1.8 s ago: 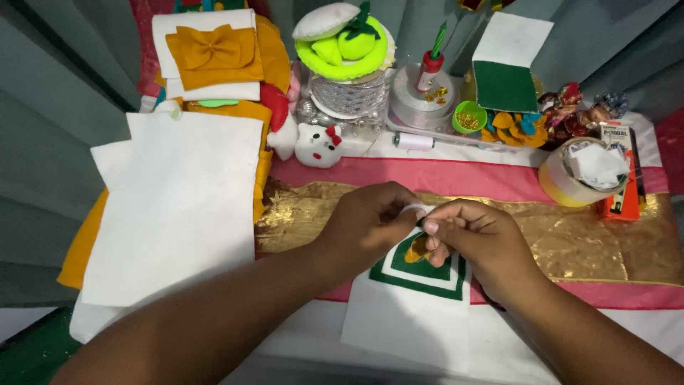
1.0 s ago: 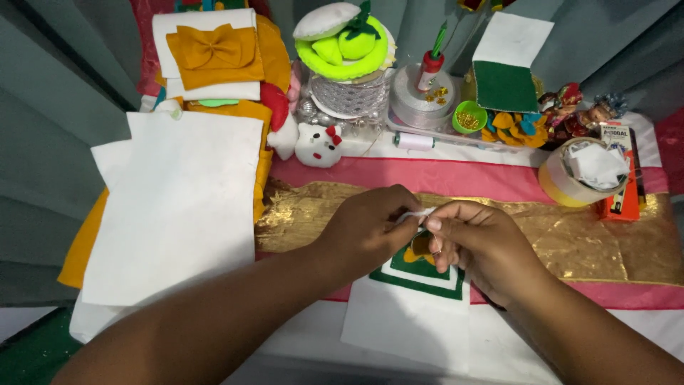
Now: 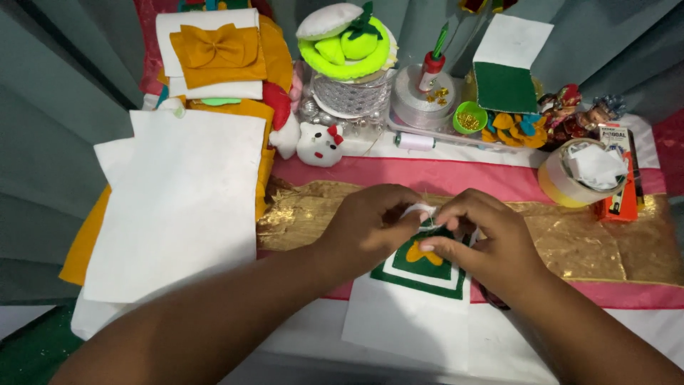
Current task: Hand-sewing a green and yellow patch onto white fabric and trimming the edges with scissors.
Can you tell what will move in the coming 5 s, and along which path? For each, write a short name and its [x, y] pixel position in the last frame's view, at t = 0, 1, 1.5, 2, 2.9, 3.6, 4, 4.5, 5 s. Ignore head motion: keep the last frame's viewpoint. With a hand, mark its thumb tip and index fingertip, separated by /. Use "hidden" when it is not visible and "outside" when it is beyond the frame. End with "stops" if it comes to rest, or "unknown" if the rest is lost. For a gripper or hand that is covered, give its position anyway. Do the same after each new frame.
sewing needle with white thread: [429, 212] [423, 220] [464, 202] [457, 215] [464, 206] [519, 188] [485, 219] [483, 222] [476, 224]
left hand: [420, 213]/[425, 204] [421, 215]/[420, 218] [424, 221]/[406, 237] [426, 232]/[453, 226] [430, 237]/[441, 236] [404, 228]/[434, 231] [417, 230]/[409, 219] [422, 230]/[414, 218] [423, 233]/[406, 218]
right hand: [421, 242]/[436, 222] [429, 227]/[428, 217] [475, 193]/[476, 190] [464, 201]/[468, 198] [469, 202]/[468, 200] [531, 175]/[530, 181] [499, 200]/[486, 206] [490, 205]/[478, 210] [481, 209]/[472, 218]

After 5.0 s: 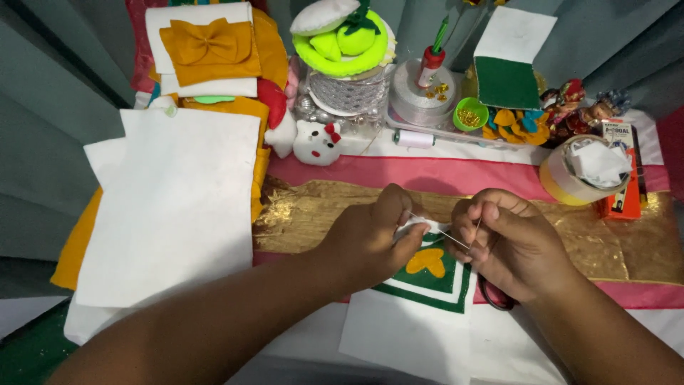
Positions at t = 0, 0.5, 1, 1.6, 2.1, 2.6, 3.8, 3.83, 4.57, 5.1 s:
sewing needle with white thread: [479, 226] [483, 228] [512, 210] [514, 205] [554, 163] [438, 214] [433, 224] [433, 224] [433, 224] [426, 218]
left hand: [424, 234]/[407, 218] [429, 238]/[410, 215] [428, 233]/[406, 213] [424, 225]/[417, 203] [421, 209]/[419, 213] [421, 211]/[418, 200] [420, 214]/[422, 212] [420, 215]/[422, 213] [420, 216]/[422, 209] [417, 219]/[418, 209]
right hand: [484, 210]/[474, 219] [491, 216]/[474, 225] [540, 198]/[520, 199] [528, 196]/[510, 188] [564, 158]/[540, 155] [436, 223]/[440, 249] [431, 232]/[437, 257] [431, 232]/[438, 257] [431, 232]/[441, 261] [421, 239]/[423, 250]

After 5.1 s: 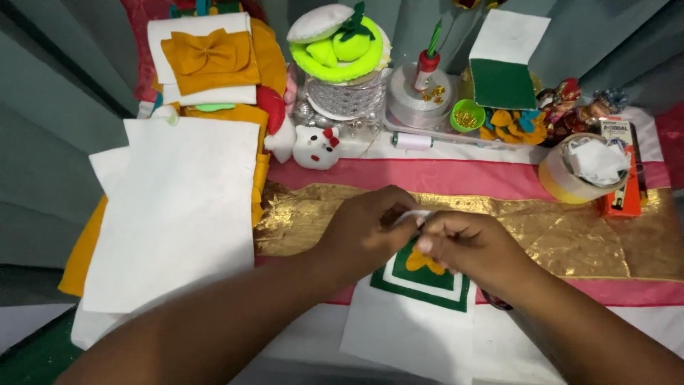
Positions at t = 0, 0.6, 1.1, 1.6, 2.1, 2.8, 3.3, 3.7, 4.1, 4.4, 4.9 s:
sewing needle with white thread: [423, 219] [445, 221] [449, 229] [442, 212] [430, 204] [444, 204] [441, 210] [542, 186] [546, 189] [531, 182] [529, 179]
left hand: [415, 221]/[415, 211] [424, 227]/[444, 215] [432, 244]/[440, 251] [430, 230]/[448, 217] [418, 211]/[428, 204] [426, 225]/[433, 216] [430, 228]/[440, 218] [427, 229]/[438, 220] [422, 225]/[445, 204] [414, 224]/[421, 227] [427, 223]/[426, 192]
right hand: [419, 240]/[421, 251] [450, 213]/[448, 206] [441, 220]/[456, 214] [461, 204]/[449, 181] [418, 249]/[434, 185] [454, 203]/[446, 184] [441, 220]/[440, 212] [553, 189]/[557, 184] [553, 195]/[542, 191] [531, 189]/[527, 184] [529, 186]/[527, 184]

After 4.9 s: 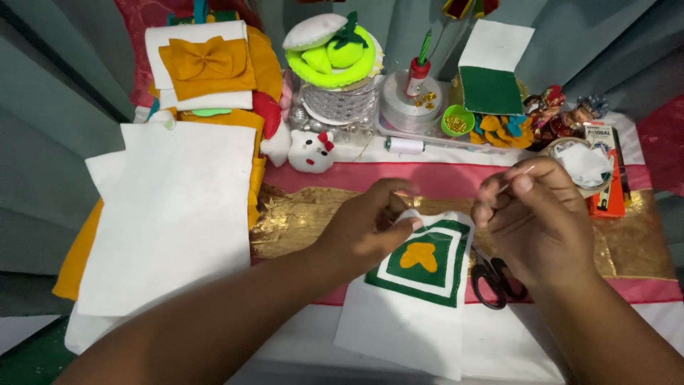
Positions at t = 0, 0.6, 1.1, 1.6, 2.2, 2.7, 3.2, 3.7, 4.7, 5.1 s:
sewing needle with white thread: [515, 179] [417, 222] [417, 222] [421, 223] [417, 221] [415, 223] [416, 214] [442, 204] [441, 231] [438, 230]
left hand: [419, 224]/[418, 194] [404, 213]/[411, 211] [408, 214]/[411, 211] [410, 213]/[413, 213] [407, 213]/[410, 206] [411, 215]/[414, 211] [405, 207]/[404, 206] [413, 214]/[418, 210] [430, 238]/[437, 251] [424, 232]/[442, 233]
right hand: [515, 185]/[513, 183] [423, 230]/[419, 222] [424, 226]/[420, 222] [427, 229]/[424, 229] [417, 245]/[417, 218] [414, 248]/[420, 228] [404, 253]/[396, 230] [452, 204]/[451, 199] [434, 223]/[437, 203] [436, 226]/[432, 222]

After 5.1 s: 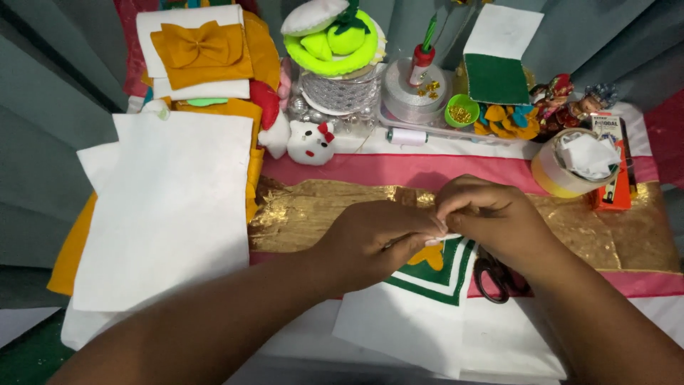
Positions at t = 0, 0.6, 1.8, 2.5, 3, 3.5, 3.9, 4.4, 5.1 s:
sewing needle with white thread: [442, 225] [442, 210] [559, 190] [423, 216] [419, 218] [420, 218] [422, 217] [427, 216] [447, 204]
left hand: [429, 227]/[448, 228] [423, 225]/[432, 215] [420, 211]/[426, 203] [410, 203]/[416, 203] [410, 201]/[413, 205] [412, 205]/[417, 205] [411, 204]/[414, 202] [418, 212]/[424, 206] [412, 202]/[416, 204]
right hand: [440, 220]/[435, 216] [454, 213]/[447, 203] [566, 169]/[559, 173] [433, 217]/[423, 213] [424, 222]/[419, 222] [426, 222]/[421, 222] [426, 221]/[421, 223] [434, 218]/[427, 223] [459, 198]/[458, 197]

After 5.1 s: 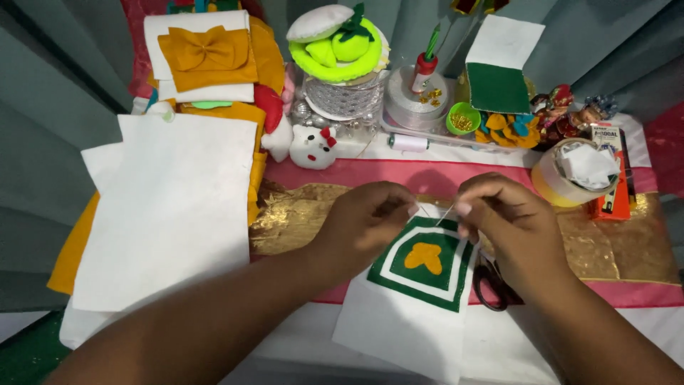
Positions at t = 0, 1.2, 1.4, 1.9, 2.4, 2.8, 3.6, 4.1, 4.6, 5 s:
sewing needle with white thread: [448, 211] [449, 224] [453, 226] [446, 223] [439, 220] [436, 220] [447, 216] [451, 227] [460, 214] [487, 202]
left hand: [413, 209]/[417, 211] [432, 231]/[434, 220] [443, 266]/[443, 226] [447, 271]/[425, 234] [449, 274]/[415, 231] [447, 259]/[428, 223] [444, 257]/[443, 226] [441, 254]/[444, 226] [431, 254]/[445, 221] [426, 235]/[409, 239]
right hand: [460, 205]/[458, 204] [444, 223]/[438, 218] [448, 223]/[444, 226] [447, 219]/[443, 222] [439, 225]/[438, 223] [439, 223]/[438, 221] [453, 209]/[447, 201] [434, 224]/[430, 208] [466, 207]/[465, 202] [499, 195]/[489, 192]

